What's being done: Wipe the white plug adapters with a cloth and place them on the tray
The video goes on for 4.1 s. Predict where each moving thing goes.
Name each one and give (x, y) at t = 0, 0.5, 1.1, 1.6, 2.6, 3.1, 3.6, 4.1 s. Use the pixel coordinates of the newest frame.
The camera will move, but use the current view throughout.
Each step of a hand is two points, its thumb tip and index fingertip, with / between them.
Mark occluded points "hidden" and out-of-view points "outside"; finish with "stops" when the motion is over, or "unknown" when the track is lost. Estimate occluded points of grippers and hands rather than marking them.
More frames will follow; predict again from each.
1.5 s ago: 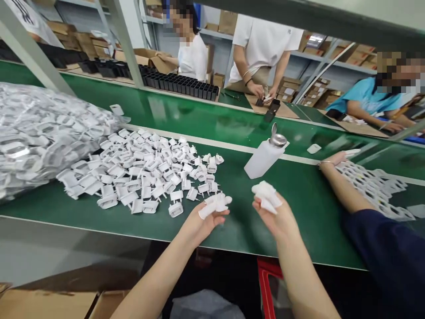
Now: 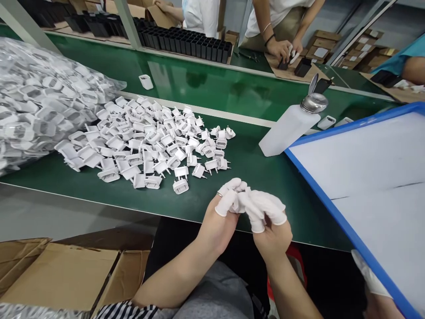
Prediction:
white wiping cloth: (251, 203) (231, 214) (251, 206) (240, 204) (238, 216) (255, 204) (250, 222) (264, 227)
white plug adapter: (238, 197) (223, 193) (225, 193) (231, 193) (240, 199) (235, 205) (237, 211) (243, 218)
left hand: (234, 185)/(240, 180) (229, 189)/(223, 178) (205, 172)/(231, 172) (226, 189)/(230, 190) (233, 199)/(238, 178) (236, 219)/(231, 190) (240, 232)/(234, 194) (250, 241)/(235, 196)
right hand: (249, 205)/(246, 198) (231, 211)/(224, 205) (257, 216)/(262, 207) (237, 209)/(234, 199) (245, 217)/(246, 208) (255, 205)/(246, 194) (255, 227)/(239, 219) (251, 221)/(244, 220)

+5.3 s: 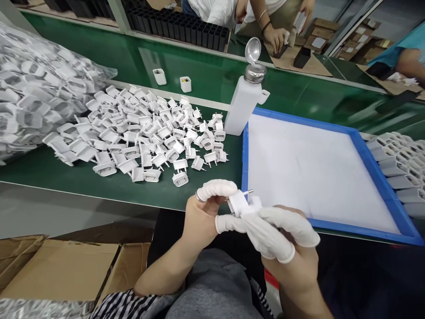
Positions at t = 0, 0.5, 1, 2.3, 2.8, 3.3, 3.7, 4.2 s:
white wiping cloth: hidden (303, 217) (349, 216) (231, 193) (239, 197) (244, 200) (248, 203) (245, 191)
white plug adapter: (238, 203) (242, 198) (325, 184) stops
white plug adapter: hidden hidden hidden (218, 184) (229, 182) (230, 191) (230, 198) (234, 205)
left hand: (248, 230)/(232, 192) (261, 211)/(248, 184) (208, 167)/(208, 161) (231, 196)/(226, 183) (230, 182)/(233, 179) (231, 179)/(240, 182) (225, 187)/(243, 188) (217, 203)/(223, 204)

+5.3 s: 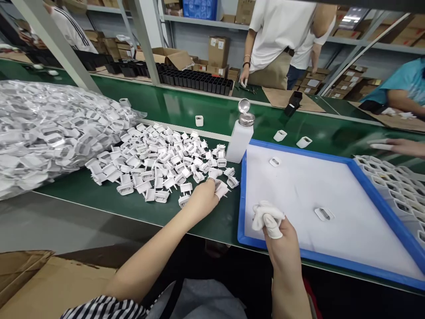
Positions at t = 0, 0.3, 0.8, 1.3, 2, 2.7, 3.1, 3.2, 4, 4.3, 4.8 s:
white wiping cloth: (266, 215) (255, 215) (253, 217) (241, 233) (257, 247) (253, 242) (255, 243) (255, 244) (249, 233) (270, 240) (307, 238)
white plug adapter: (221, 188) (231, 208) (233, 215) (230, 218) (236, 234) (240, 227) (238, 226) (238, 227) (239, 216) (250, 212) (280, 220)
white plug adapter: (184, 200) (184, 200) (184, 200) (184, 200) (184, 200) (184, 200) (184, 200) (184, 200) (184, 200) (184, 200) (198, 205)
left hand: (222, 188)/(223, 187) (227, 194)/(234, 191) (232, 207)/(234, 199) (232, 211)/(229, 207) (239, 246)/(242, 231) (242, 226)/(247, 238) (242, 235)/(248, 229) (243, 229)/(249, 228) (243, 209)/(244, 214) (258, 202)/(257, 207) (202, 197)/(200, 190)
right hand: (262, 213)/(259, 219) (250, 211)/(252, 202) (247, 214)/(248, 205) (242, 231)/(235, 220) (252, 237)/(245, 235) (252, 237)/(253, 218) (250, 242)/(244, 233) (248, 241)/(243, 226) (246, 230)/(246, 212) (268, 235)/(264, 229) (309, 228)/(303, 219)

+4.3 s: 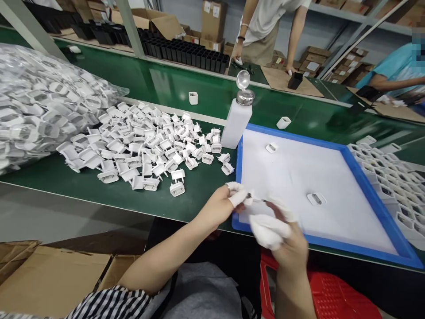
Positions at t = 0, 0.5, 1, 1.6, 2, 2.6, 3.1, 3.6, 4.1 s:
white wiping cloth: (267, 227) (304, 224) (245, 211) (236, 217) (249, 214) (249, 229) (248, 228) (248, 227) (249, 236)
white plug adapter: (247, 198) (278, 207) (317, 217) stops
white plug adapter: (177, 189) (192, 193) (212, 199) (218, 212) (232, 208) (234, 217) (233, 215) (231, 218) (231, 228)
left hand: (256, 189)/(254, 194) (195, 184)/(194, 177) (213, 203)/(211, 192) (217, 213)/(224, 190) (228, 208)/(225, 189) (226, 220)/(233, 225) (218, 227)/(210, 241) (229, 219)/(229, 208) (226, 223)/(234, 228)
right hand: (264, 221)/(261, 216) (307, 214)/(300, 205) (243, 207)/(242, 205) (225, 220)/(227, 216) (237, 214)/(247, 212) (239, 232)/(245, 223) unknown

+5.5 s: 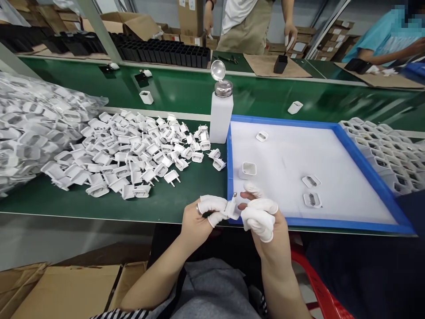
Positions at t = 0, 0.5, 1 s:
white wiping cloth: (258, 219) (249, 209) (351, 221)
white plug adapter: (232, 208) (240, 223) (319, 163)
left hand: (227, 210)/(230, 212) (225, 229)/(234, 218) (284, 184)/(289, 160)
right hand: (249, 217)/(250, 209) (238, 209)/(245, 209) (347, 208)/(344, 206)

